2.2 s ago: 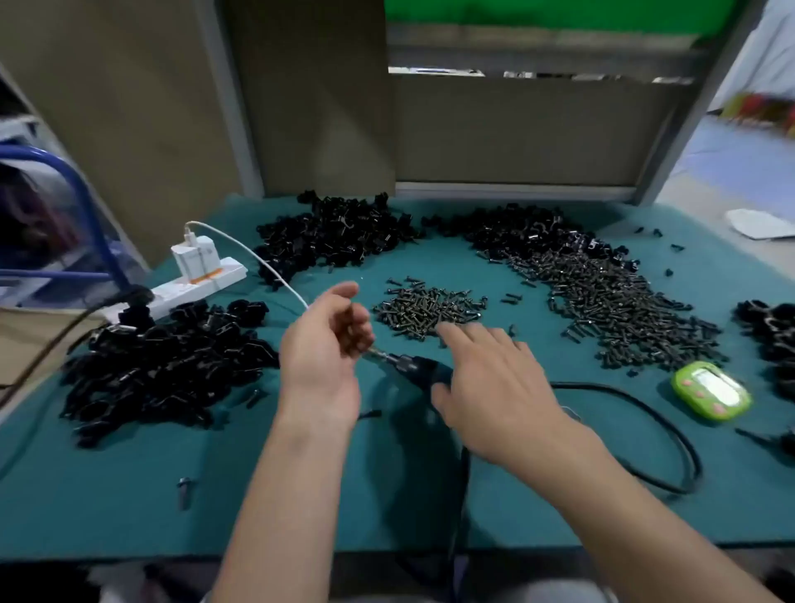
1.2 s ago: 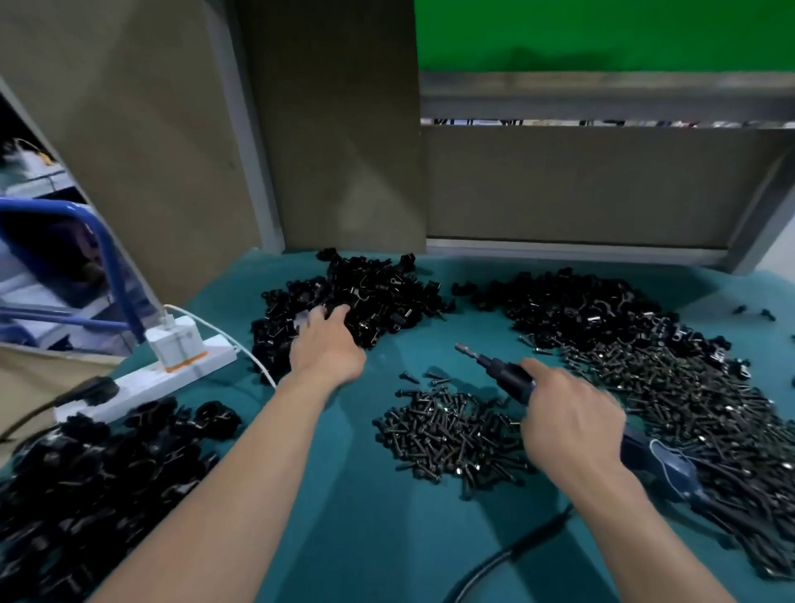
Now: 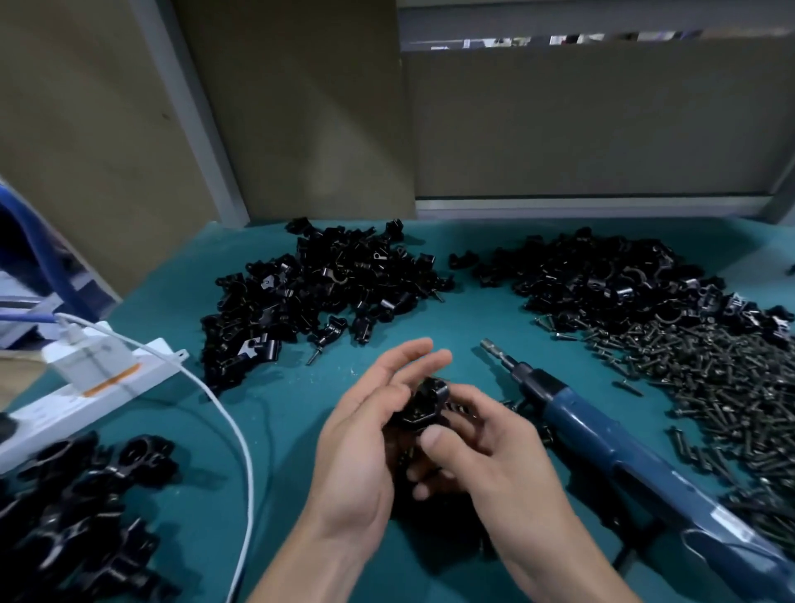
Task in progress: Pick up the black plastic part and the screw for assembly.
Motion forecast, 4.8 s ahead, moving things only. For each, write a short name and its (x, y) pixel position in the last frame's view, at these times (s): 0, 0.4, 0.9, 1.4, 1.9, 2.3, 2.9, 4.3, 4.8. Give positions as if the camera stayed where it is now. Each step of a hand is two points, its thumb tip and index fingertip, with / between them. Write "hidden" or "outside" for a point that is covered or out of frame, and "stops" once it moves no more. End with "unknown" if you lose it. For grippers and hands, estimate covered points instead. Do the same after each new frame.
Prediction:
black plastic clamp body: (420, 405) (424, 385) (465, 399) (434, 401) (420, 389) (427, 387) (424, 391) (428, 418) (443, 432)
black plastic clamp cap: hidden hidden hidden hidden hidden hidden (564, 327) (478, 407) (467, 428)
left hand: (401, 386)/(430, 346) (441, 396)/(441, 384) (438, 439)/(464, 376) (437, 387)/(461, 384) (425, 383)/(445, 391) (434, 379)/(451, 389) (433, 387)/(450, 396) (460, 437)/(462, 400) (455, 462)/(472, 347)
right hand: (409, 432)/(413, 393) (433, 416)/(420, 384) (432, 438)/(479, 411) (433, 432)/(430, 388) (574, 328)/(553, 320) (571, 329)/(547, 313) (573, 334)/(557, 334) (463, 440)/(470, 380) (458, 470)/(451, 399)

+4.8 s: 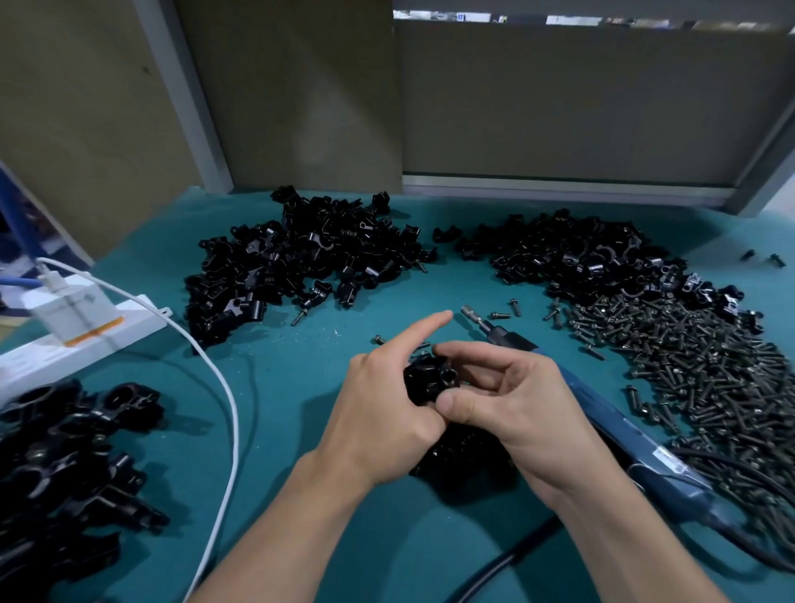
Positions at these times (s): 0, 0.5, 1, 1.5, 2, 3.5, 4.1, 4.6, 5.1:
black plastic clamp body: (424, 379) (426, 380) (441, 360) (432, 361) (360, 330) (382, 342) (420, 365) (425, 370) (431, 372)
black plastic clamp cap: (446, 375) (449, 380) (463, 362) (452, 366) (372, 337) (396, 350) hidden hidden hidden
dark metal screw: hidden hidden hidden hidden hidden (485, 360) (454, 362) (454, 367) hidden
left hand: (433, 408)/(454, 303) (433, 423)/(470, 324) (436, 390)/(455, 316) (456, 370)/(459, 338) (361, 315)/(366, 308) (385, 326)/(392, 320) (449, 374)/(455, 355) (454, 380)/(452, 341) (458, 384)/(463, 358)
right hand: (436, 409)/(432, 349) (434, 403)/(437, 353) (440, 386)/(452, 345) (420, 387)/(439, 350) (411, 442)/(412, 433) (479, 365)/(482, 363) (459, 365)/(459, 351) (451, 362)/(458, 371) (462, 354)/(461, 383)

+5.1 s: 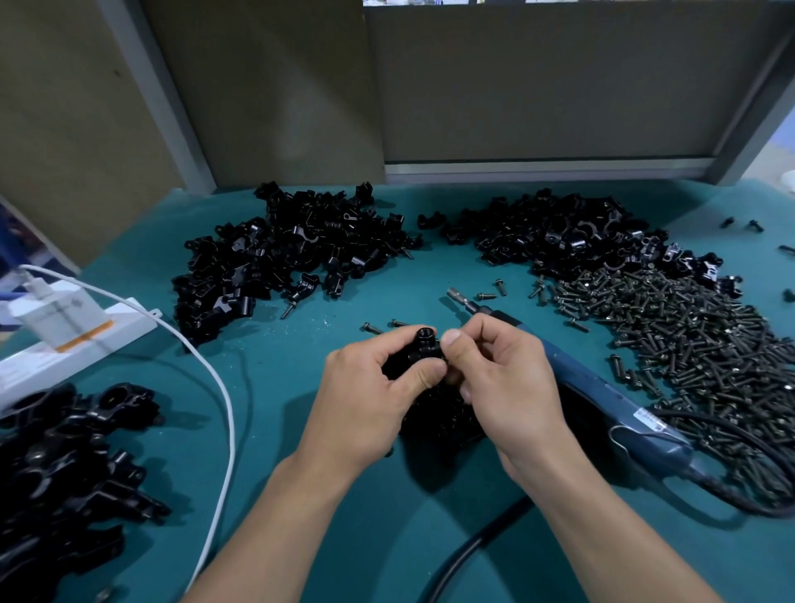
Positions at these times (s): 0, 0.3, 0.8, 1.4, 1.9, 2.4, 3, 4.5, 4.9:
left hand: (441, 360)/(445, 335) (444, 353)/(440, 319) (445, 362)/(440, 324) (440, 356)/(434, 349) (438, 358)/(432, 352) (448, 366)/(444, 330) (449, 356)/(456, 344) (452, 358)/(445, 336) (449, 365)/(455, 321)
right hand: (443, 331)/(445, 360) (437, 332)/(442, 352) (447, 327)/(450, 362) (441, 341)/(444, 369) (442, 339)/(447, 374) (447, 326)/(453, 375) (447, 322)/(467, 374) (444, 324)/(485, 382) (456, 321)/(474, 379)

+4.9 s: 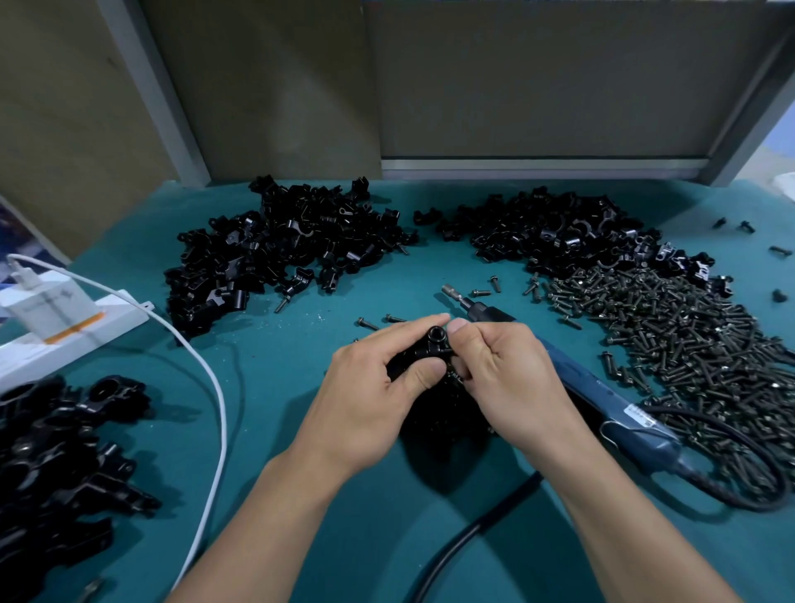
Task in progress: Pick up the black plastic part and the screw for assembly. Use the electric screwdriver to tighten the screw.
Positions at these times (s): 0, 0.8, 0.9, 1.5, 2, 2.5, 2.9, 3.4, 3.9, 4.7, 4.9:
blue electric screwdriver: (576, 377) (576, 377) (576, 377) (576, 377) (513, 335) (550, 366) (566, 367) (571, 362) (568, 355) (583, 284) (551, 283)
black plastic clamp body: (424, 348) (409, 345) (411, 345) (411, 345) (397, 341) (389, 334) (383, 332) (384, 324) (388, 327) (383, 311) (408, 319)
dark metal screw: hidden (433, 348) (433, 347) (435, 342) (419, 337) (411, 329) (405, 326) (406, 318) (409, 319) (407, 301) (435, 311)
left hand: (443, 360)/(449, 316) (431, 349)/(434, 347) (433, 351)/(437, 344) (432, 351)/(437, 351) (419, 339)/(431, 329) (405, 333)/(417, 327) (399, 329)/(412, 323) (400, 319)/(418, 316) (400, 322)/(414, 319) (398, 307)/(409, 287) (424, 317)/(430, 286)
right hand: (451, 317)/(467, 375) (436, 345)/(437, 364) (436, 334)/(457, 376) (440, 335)/(449, 374) (491, 324)/(504, 302) (550, 390)/(523, 337) (599, 391)/(597, 398) (565, 410)/(559, 427) (604, 385)/(587, 331) (686, 283)/(622, 241) (626, 326)/(596, 277)

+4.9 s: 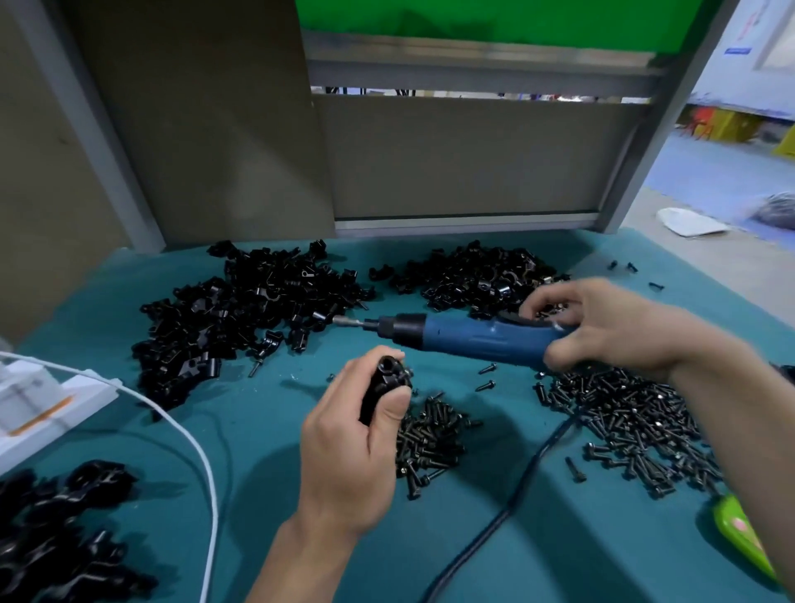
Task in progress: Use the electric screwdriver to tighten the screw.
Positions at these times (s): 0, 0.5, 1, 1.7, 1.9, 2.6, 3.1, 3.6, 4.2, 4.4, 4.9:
blue electric screwdriver: (491, 338) (463, 431) (461, 428) (491, 380) (526, 362) (538, 364) (542, 373) (542, 369) (536, 369) (534, 370) (528, 369)
black plastic clamp body: (385, 383) (406, 400) (415, 405) (390, 379) (344, 375) (390, 397) (396, 413) (397, 411) (390, 410) (390, 410) (383, 411)
dark metal screw: (406, 374) hidden hidden hidden hidden (407, 391) (416, 410) (418, 407) (407, 407) (408, 407) (401, 407)
left hand: (398, 381)/(400, 354) (421, 396)/(411, 372) (422, 405)/(422, 385) (404, 375)/(411, 361) (355, 369)/(362, 352) (405, 392)/(401, 377) (415, 406)/(414, 399) (414, 406)/(415, 399) (409, 407)/(409, 402) (406, 411)/(408, 398) (396, 414)/(401, 401)
right hand: (548, 368)/(522, 333) (507, 411)/(483, 373) (464, 418)/(461, 428) (450, 369)/(465, 342) (525, 323)/(527, 314) (539, 333)/(539, 330) (553, 341)/(551, 337) (554, 337)/(551, 331) (544, 337)/(546, 334) (541, 338)/(544, 334) (526, 333)/(535, 333)

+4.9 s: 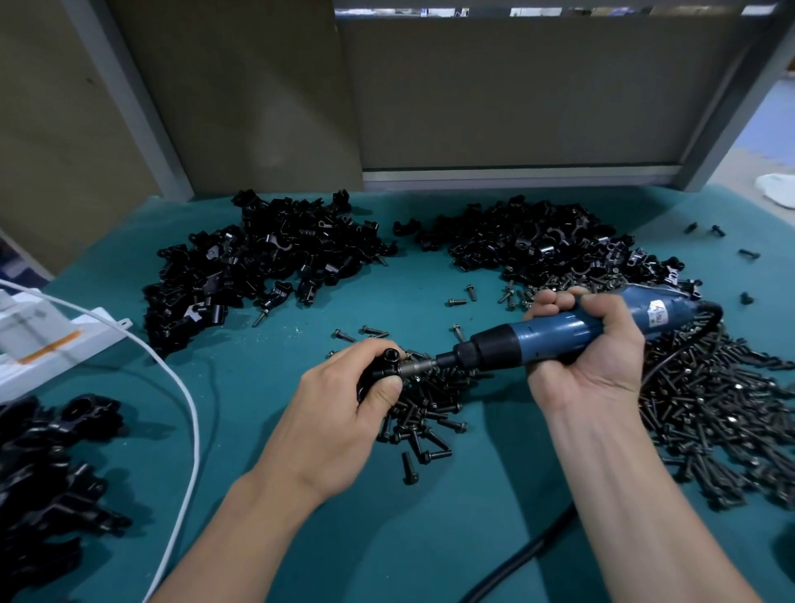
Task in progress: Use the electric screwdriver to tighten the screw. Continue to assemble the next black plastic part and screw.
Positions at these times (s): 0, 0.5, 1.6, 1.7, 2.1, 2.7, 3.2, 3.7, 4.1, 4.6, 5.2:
blue electric screwdriver: (556, 334) (559, 340) (567, 333) (553, 326) (538, 299) (501, 334) stops
black plastic clamp body: (380, 372) (379, 383) (312, 345) (306, 343) (313, 330) (283, 317) (311, 375) (345, 404) (357, 401) (367, 405) (359, 403)
black plastic clamp cap: hidden hidden (326, 337) (322, 333) hidden hidden hidden (365, 402) (374, 400) (388, 404) (380, 403)
dark metal screw: hidden hidden hidden hidden hidden hidden (430, 385) (415, 380) (395, 400) (404, 407) (391, 401)
left hand: (394, 376)/(402, 363) (409, 388)/(402, 380) (292, 303)/(331, 329) (281, 308)/(321, 329) (348, 318)/(337, 350) (305, 296)/(322, 311) (348, 374)/(341, 375) (397, 428)/(380, 385) (409, 435)/(399, 392) (412, 429)/(382, 391) (397, 437)/(371, 403)
right hand: (563, 294)/(575, 294) (556, 294)/(568, 297) (580, 289)/(577, 284) (564, 299)/(569, 280) (535, 277)/(546, 286) (463, 399)/(455, 404) (444, 389)/(428, 393) (425, 376)/(418, 380) (408, 395)/(403, 404) (408, 361)/(415, 415) (396, 394)/(399, 410)

